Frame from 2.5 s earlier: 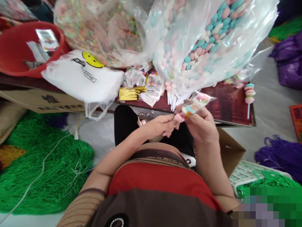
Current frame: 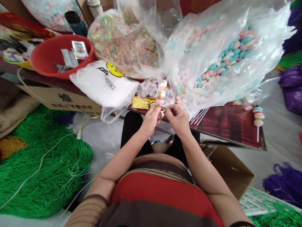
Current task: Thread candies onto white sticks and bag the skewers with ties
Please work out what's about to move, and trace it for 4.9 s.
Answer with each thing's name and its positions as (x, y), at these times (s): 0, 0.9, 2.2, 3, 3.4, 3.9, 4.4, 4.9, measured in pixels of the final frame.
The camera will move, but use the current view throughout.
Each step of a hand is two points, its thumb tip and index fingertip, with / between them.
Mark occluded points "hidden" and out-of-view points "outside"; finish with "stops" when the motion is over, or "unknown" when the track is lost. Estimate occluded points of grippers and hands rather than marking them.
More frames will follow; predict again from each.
wrapped candy skewer: (161, 95) (182, 107) (190, 112) (179, 134) (226, 161) hidden hidden hidden
gold twist tie: (163, 108) (173, 120) hidden hidden hidden hidden hidden hidden
left hand: (162, 103)/(162, 110) (176, 117)/(171, 126) (179, 113)/(180, 130) unknown
right hand: (166, 109)/(165, 111) (172, 116)/(171, 119) (186, 109)/(188, 114) (189, 124)/(188, 128) (235, 152)/(228, 154) (227, 145)/(221, 143) (188, 131)/(182, 131) (185, 129)/(180, 128)

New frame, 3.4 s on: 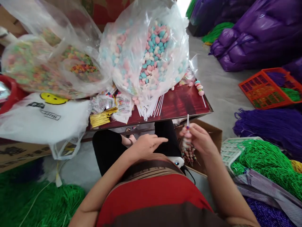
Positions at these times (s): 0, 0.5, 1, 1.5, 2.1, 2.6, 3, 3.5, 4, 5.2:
pastel candy skewer: (200, 89) (200, 89) (200, 89) (200, 89) (200, 89) (200, 89) (200, 89) (200, 89) (185, 107) (177, 109)
clear printed candy wrapper: hidden hidden hidden (117, 99) (142, 121) (147, 124) (147, 122) (146, 120) (141, 122) (144, 126)
left hand: (159, 142)/(167, 140) (138, 126)/(143, 124) (123, 101)/(123, 102) (116, 100)/(121, 101) (141, 122)/(139, 112) (142, 119)/(140, 128) (140, 116)/(137, 126) (134, 117)/(136, 123) (127, 120)/(131, 124) (139, 123)/(139, 120)
right hand: (188, 127)/(187, 131) (185, 123)/(183, 122) (149, 128)/(146, 130) (146, 127)/(144, 128) (144, 112)/(148, 114) (152, 114)/(159, 125) (156, 113)/(159, 125) (202, 95)/(205, 101) (191, 115)/(192, 116) (193, 115)/(193, 117)

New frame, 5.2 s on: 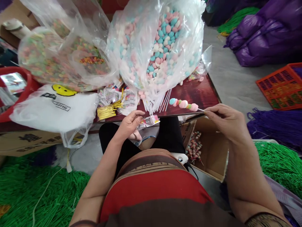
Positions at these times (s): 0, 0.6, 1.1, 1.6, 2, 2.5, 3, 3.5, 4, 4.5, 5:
pastel candy skewer: (185, 105) (168, 118) (166, 127) (172, 101) (174, 98) (183, 105) (179, 117) (175, 121) (171, 121) (167, 123) (168, 122)
clear printed candy wrapper: (149, 121) (155, 124) (152, 132) (157, 126) (157, 122) (149, 115) (152, 121) (154, 123) stops
left hand: (144, 117)/(145, 115) (157, 113)/(160, 116) (160, 120)/(163, 122) (144, 115)/(151, 113) (154, 123)/(152, 121) (137, 117)/(141, 121) (139, 121)/(143, 122) (143, 121)/(146, 123) (147, 121)/(146, 124) (148, 121)/(147, 123) (150, 123)/(150, 121)
right hand: (203, 112)/(202, 114) (188, 124)/(183, 123) (181, 135)/(175, 134) (174, 113)/(168, 118) (162, 115)/(168, 122) (184, 119)/(178, 121) (191, 122)/(185, 123) (192, 121)/(191, 122) (188, 121)/(186, 122) (185, 122)/(184, 125) (184, 122)/(185, 125)

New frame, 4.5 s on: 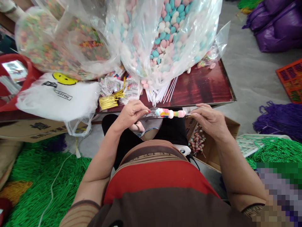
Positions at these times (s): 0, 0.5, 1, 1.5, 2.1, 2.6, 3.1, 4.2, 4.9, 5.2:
pastel candy skewer: (171, 113) (171, 113) (166, 113) (167, 112) (170, 81) (145, 95) (149, 91) (142, 89) (144, 90) (139, 93)
clear printed candy wrapper: (157, 113) (158, 114) (155, 114) (160, 111) (162, 30) (131, 66) (141, 75) (141, 88) (143, 87) (138, 90)
left hand: (150, 111)/(149, 113) (152, 113)/(152, 112) (158, 119)/(156, 116) (157, 108)/(159, 108) (162, 107)/(164, 96) (141, 67)/(151, 70) (134, 86)/(145, 77) (156, 104)/(152, 109) (155, 95)/(160, 93) (151, 99)/(154, 106)
right hand: (190, 114)/(189, 117) (188, 113)/(190, 117) (183, 114)/(183, 117) (182, 116)/(183, 124) (174, 101)/(172, 109) (156, 109)/(153, 117) (158, 112)/(153, 116) (159, 108)/(156, 96) (152, 112)/(147, 112) (149, 114)/(149, 118)

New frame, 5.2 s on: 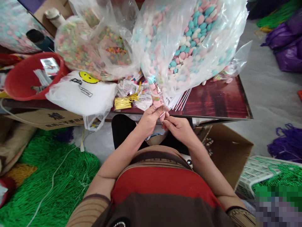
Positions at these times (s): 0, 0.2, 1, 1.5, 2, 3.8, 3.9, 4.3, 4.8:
pastel candy skewer: (157, 98) (176, 104) (166, 102) (144, 97) (112, 95) (139, 88) (140, 89) stops
clear printed candy wrapper: (156, 95) (176, 103) (167, 101) (144, 95) (112, 93) (139, 86) (140, 87) stops
gold twist tie: hidden hidden hidden hidden (140, 91) (138, 101) (139, 102) stops
left hand: (169, 105)/(169, 112) (176, 118)/(170, 126) (162, 112)/(163, 118) (142, 109)/(143, 111) (116, 98)/(119, 106) (136, 100)/(135, 107) (137, 102)/(136, 108) (140, 103)/(139, 109) (136, 95)/(139, 108)
right hand: (163, 119)/(161, 123) (180, 110)/(170, 102) (161, 103)/(163, 102) (134, 94)/(140, 96) (140, 91)/(137, 92) (140, 101)/(140, 103) (141, 102)/(141, 104) (141, 102)/(142, 105) (140, 104)/(144, 107)

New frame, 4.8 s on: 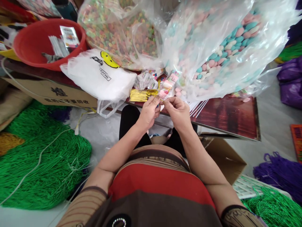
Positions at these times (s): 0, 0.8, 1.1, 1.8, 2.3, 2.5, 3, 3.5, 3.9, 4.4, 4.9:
pastel candy skewer: (168, 87) (180, 101) (172, 90) (165, 93) (163, 94) (174, 115) (206, 149) (230, 166) hidden hidden hidden
clear printed candy wrapper: (168, 85) (181, 100) (173, 88) (166, 91) (162, 92) (174, 115) (206, 150) (229, 165) hidden hidden hidden
gold twist tie: (162, 100) (171, 111) (166, 102) (163, 108) (167, 113) hidden hidden hidden hidden hidden hidden
left hand: (162, 90)/(159, 104) (172, 107)/(165, 118) (164, 93)/(165, 108) (157, 83)/(173, 82) (145, 82)/(170, 103) (169, 102)/(166, 125) (194, 140)/(202, 139) (188, 129)/(192, 127) (186, 128)/(189, 128) (179, 127)/(182, 126) (184, 126)/(185, 125)
right hand: (163, 100)/(164, 104) (170, 109)/(167, 109) (167, 100)/(168, 107) (164, 106)/(166, 110) (169, 109)/(169, 112) (174, 106)/(174, 110) (204, 126)/(198, 130) (232, 163)/(231, 166) (245, 156)/(241, 154) (247, 96)/(247, 96) (243, 98)/(242, 97)

